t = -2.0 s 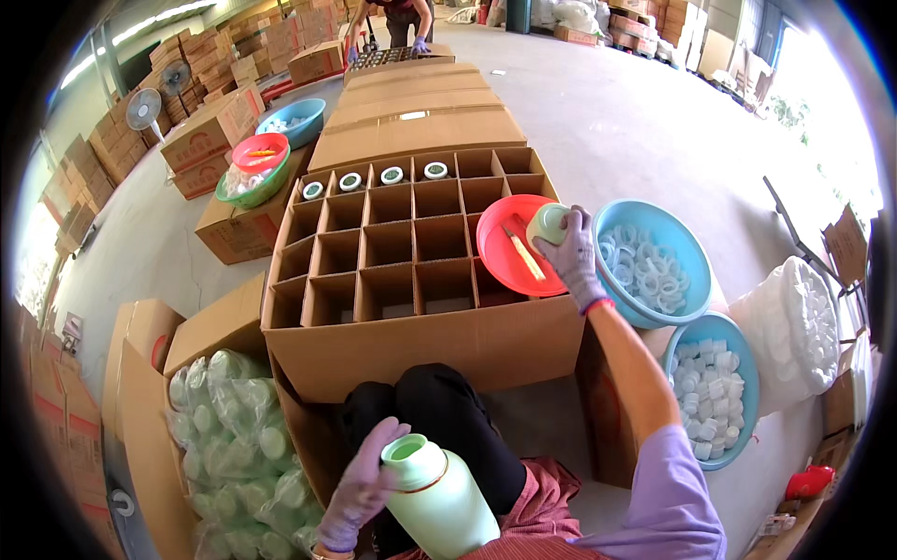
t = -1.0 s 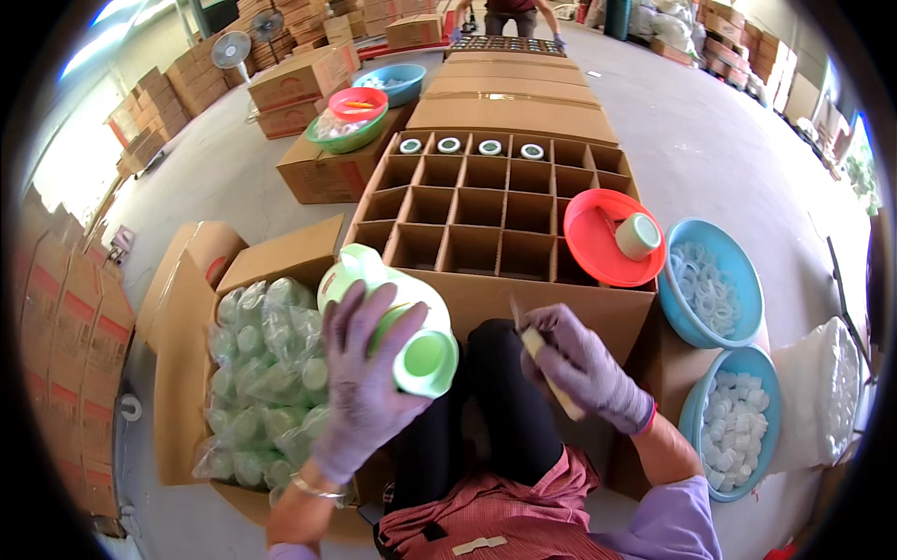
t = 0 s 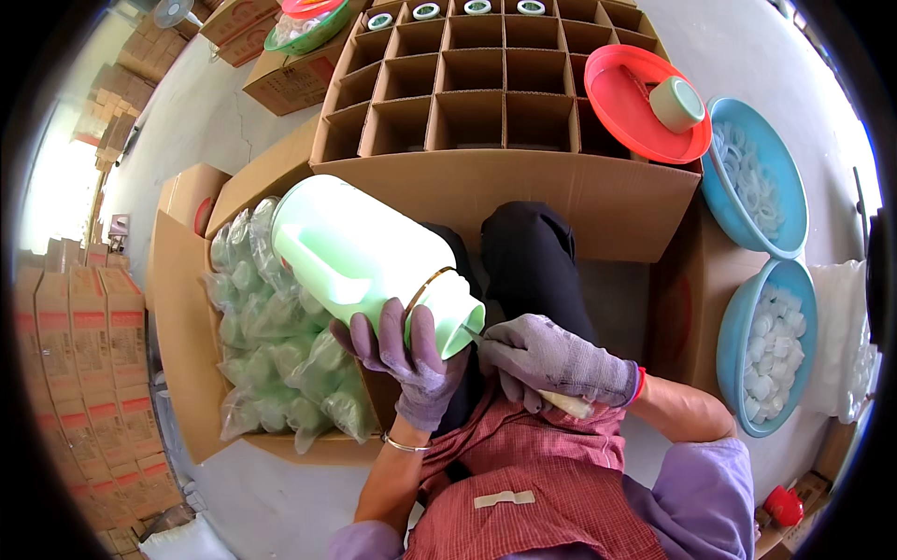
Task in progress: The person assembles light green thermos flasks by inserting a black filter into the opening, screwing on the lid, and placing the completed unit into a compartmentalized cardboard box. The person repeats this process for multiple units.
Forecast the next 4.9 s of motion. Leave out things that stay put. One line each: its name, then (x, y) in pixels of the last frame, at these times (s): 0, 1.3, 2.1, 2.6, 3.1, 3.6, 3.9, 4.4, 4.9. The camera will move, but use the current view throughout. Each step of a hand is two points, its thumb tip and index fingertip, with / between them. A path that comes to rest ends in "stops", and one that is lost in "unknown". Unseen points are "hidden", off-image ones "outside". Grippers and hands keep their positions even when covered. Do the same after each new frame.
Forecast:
light green thermos body: (371, 259) (361, 263) (508, 288) (480, 380) (466, 367) (464, 337) (466, 320) (472, 264) (444, 320)
wooden-handled knife: (530, 378) hidden (628, 111) stops
round green thermos base with black plug: hidden hidden (499, 165) (460, 321) (436, 265) (435, 163) (497, 91) stops
silver glass flask liner: (531, 8) (531, 8) (531, 8) (531, 8) (531, 8) (531, 8) (531, 8) (535, 14) (434, 130)
left hand: (461, 314)/(419, 307) (442, 314)/(389, 307) (356, 369)/(405, 331) (388, 313)/(407, 276) (419, 299)/(442, 250) (471, 250)/(467, 203) (487, 286)/(505, 235) (488, 271)/(497, 217) (368, 146)/(438, 128)
right hand: (485, 345)/(493, 374) (435, 372)/(446, 364) (512, 224)/(510, 172) (526, 320)/(523, 292) (488, 267)/(489, 202) (465, 168)/(451, 149) (495, 100)/(518, 82) (528, 13)/(531, 0) (472, 176)/(432, 90)

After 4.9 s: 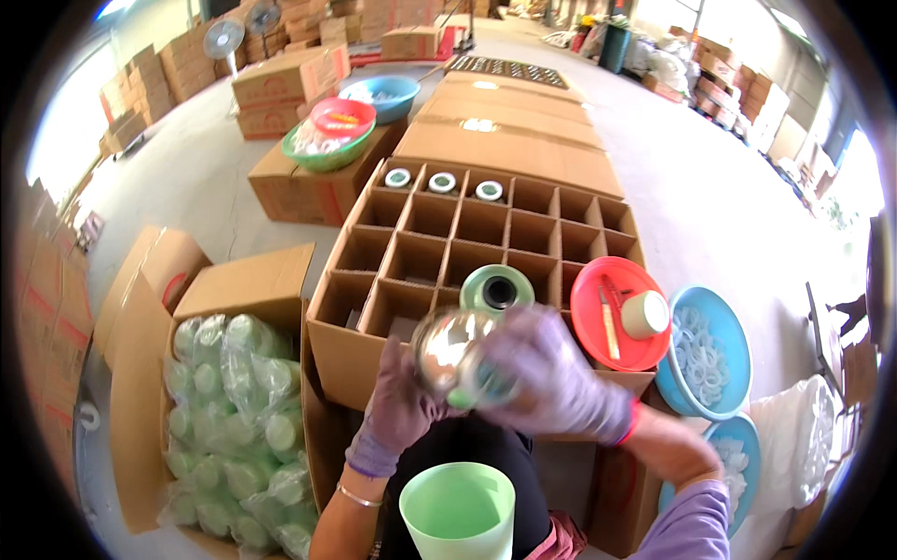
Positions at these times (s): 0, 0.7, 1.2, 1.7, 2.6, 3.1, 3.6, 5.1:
light green thermos body: (458, 518) (487, 548) (464, 533) (396, 553) (368, 533) (364, 527) outside outside
silver glass flask liner: (457, 357) (429, 506) (425, 508) (422, 509) (392, 508) (396, 511) (379, 515) (374, 527)
left hand: (388, 344)/(450, 339) (424, 527)/(422, 467) (381, 540)/(391, 493) (387, 552)/(368, 511) (372, 538)/(351, 499) (333, 516)/(356, 491) (326, 502)/(368, 491) (330, 519)/(365, 500)
right hand: (483, 403)/(476, 340) (813, 312)/(828, 270) outside outside/(424, 515) outside/(397, 547) outside/(380, 533) (495, 507)/(483, 486) (479, 534)/(488, 514)

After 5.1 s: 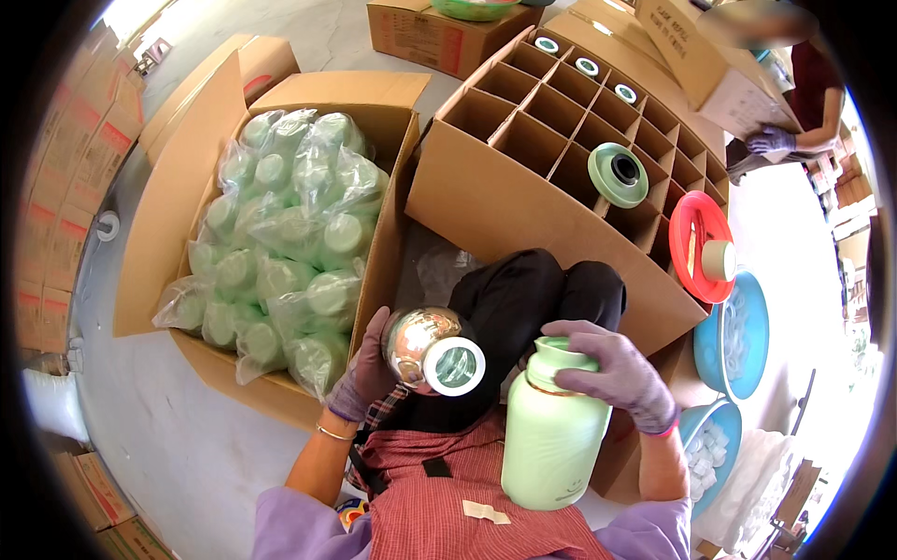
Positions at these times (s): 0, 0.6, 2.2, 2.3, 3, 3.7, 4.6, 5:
light green thermos body: (556, 427) (529, 348) (518, 386) (518, 386) (518, 386) (518, 386) (548, 437) (578, 414)
round green thermos base with black plug: (618, 174) (618, 174) (600, 168) (592, 165) (576, 230) (552, 330) (613, 441) (637, 427)
silver glass flask liner: (430, 350) hidden (529, 367) (529, 367) (529, 367) (529, 367) hidden hidden
left hand: (382, 329)/(423, 320) (423, 362)/(402, 308) (547, 301)/(547, 274) (544, 244)/(539, 224) (546, 200)/(587, 209) (529, 382)/(561, 327) (520, 383)/(515, 389) (548, 423)/(566, 390)
right hand: (557, 380)/(560, 365) (587, 384)/(616, 338) (606, 187)/(602, 155) (595, 188)/(596, 153) (568, 280)/(581, 222) (607, 276)/(591, 274) (618, 430)/(633, 425) (635, 385)/(618, 365)

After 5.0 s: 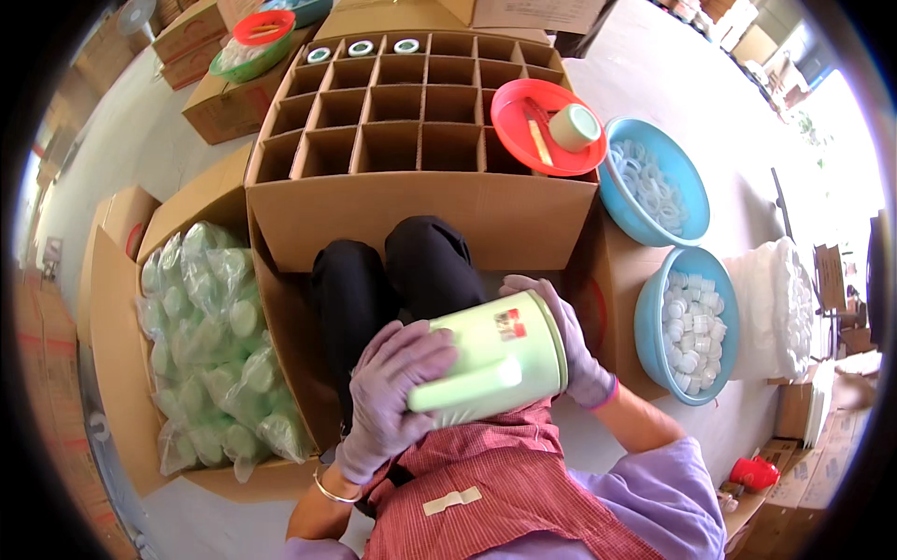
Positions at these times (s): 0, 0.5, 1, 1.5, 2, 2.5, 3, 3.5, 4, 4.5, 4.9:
light green thermos body: (484, 361) (466, 348) (465, 316) (451, 309) (374, 300) (364, 305) (346, 285) (346, 289) (338, 274) (343, 296) (339, 300)
round green thermos base with black plug: (552, 342) (542, 320) (568, 311) (531, 285) (437, 270) (423, 277) (385, 250) (404, 261) (379, 245) (397, 276) (412, 300)
red-handled pronged tool: (538, 112) (538, 112) (538, 112) (538, 112) (538, 112) (516, 137) (469, 192) (415, 226) (482, 174) (429, 288) (503, 173)
left hand: (438, 389)/(441, 349) (416, 326)/(424, 307) (455, 343)/(460, 313) (390, 285)/(401, 273) (308, 275)/(316, 268) (293, 276)/(297, 268) (295, 259)/(304, 263) (287, 269)/(292, 257) (260, 265)/(269, 258) (295, 263)/(303, 259) (286, 264)/(296, 257)
right hand: (528, 302)/(507, 292) (543, 298)/(516, 248) (563, 249)/(512, 246) (533, 252)/(500, 218) (541, 141)/(548, 143) (523, 112)/(527, 112) (459, 203)/(444, 182) (412, 246)/(420, 239) (454, 203)/(444, 200) (424, 284)/(415, 266) (483, 192)/(485, 190)

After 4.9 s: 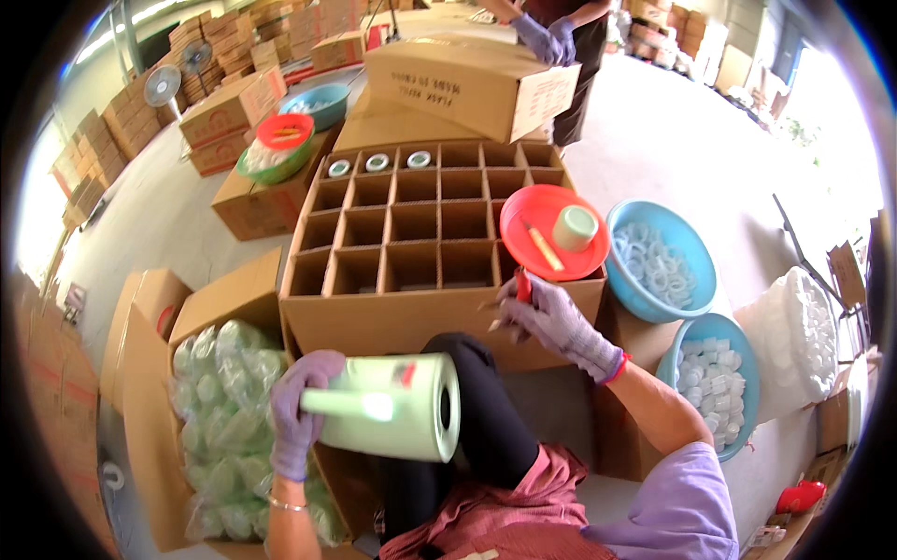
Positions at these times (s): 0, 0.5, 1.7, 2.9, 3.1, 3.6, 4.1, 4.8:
light green thermos body: (381, 406) (440, 470) (455, 447) (474, 480) (473, 457) (474, 468) (489, 473) (487, 471)
light green cup lid: (575, 227) (575, 227) (575, 227) (575, 227) (581, 217) (489, 407) (483, 427) (425, 391)
red-handled pronged tool: (520, 294) (555, 261) stops
left hand: (335, 376)/(342, 369) (414, 475)/(376, 411) (428, 485)/(425, 437) (436, 491)/(435, 445) (433, 490)/(437, 457) (430, 475)/(439, 443) (460, 508)/(445, 472) (438, 504)/(431, 467)
right hand: (504, 309)/(506, 306) (637, 278)/(642, 266) (708, 340)/(717, 326) (502, 376)/(488, 345) (552, 230)/(567, 204) (500, 398)/(463, 349) (464, 448)/(473, 392) (475, 414)/(448, 375)

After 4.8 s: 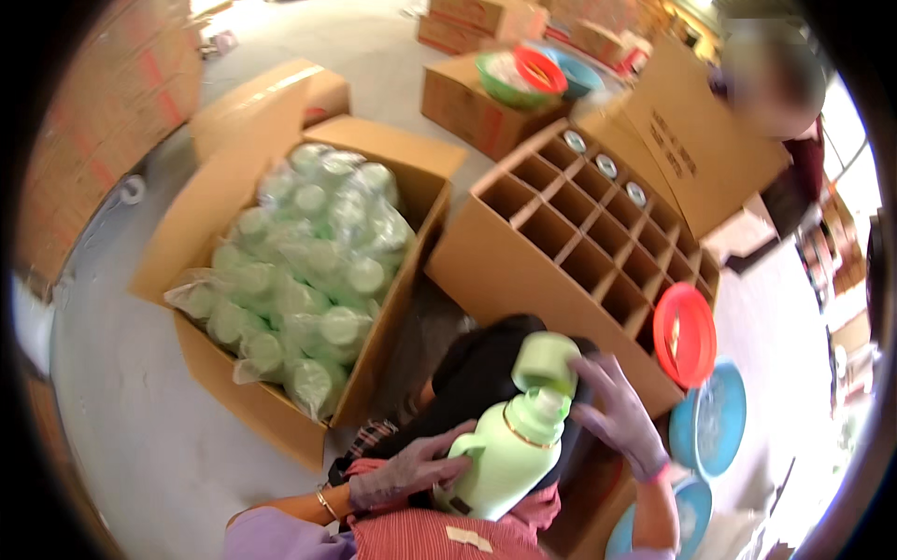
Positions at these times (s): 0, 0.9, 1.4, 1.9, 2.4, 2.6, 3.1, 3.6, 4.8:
light green thermos body: (502, 459) (503, 460) (497, 457) (488, 462) (489, 445) stops
light green cup lid: (547, 364) (535, 402) (537, 414) (528, 403) (538, 387) stops
clear plastic bag: hidden hidden hidden hidden (358, 178) (357, 177) (391, 149) (498, 242) (476, 396)
left hand: (462, 461)/(471, 425) (476, 489)/(476, 430) (451, 433)/(461, 420) (464, 443)/(473, 417) (413, 258)/(416, 248) (383, 183)/(367, 169) (334, 111)/(349, 110) (457, 222)/(436, 186) (394, 461)/(405, 455)
right hand: (569, 410)/(569, 365) (522, 405)/(517, 377) (521, 404)/(513, 364) (532, 419)/(523, 368) (565, 345)/(555, 327) (551, 324)/(544, 307) (522, 279)/(538, 233) (528, 223)/(534, 215) (518, 492)/(526, 479)

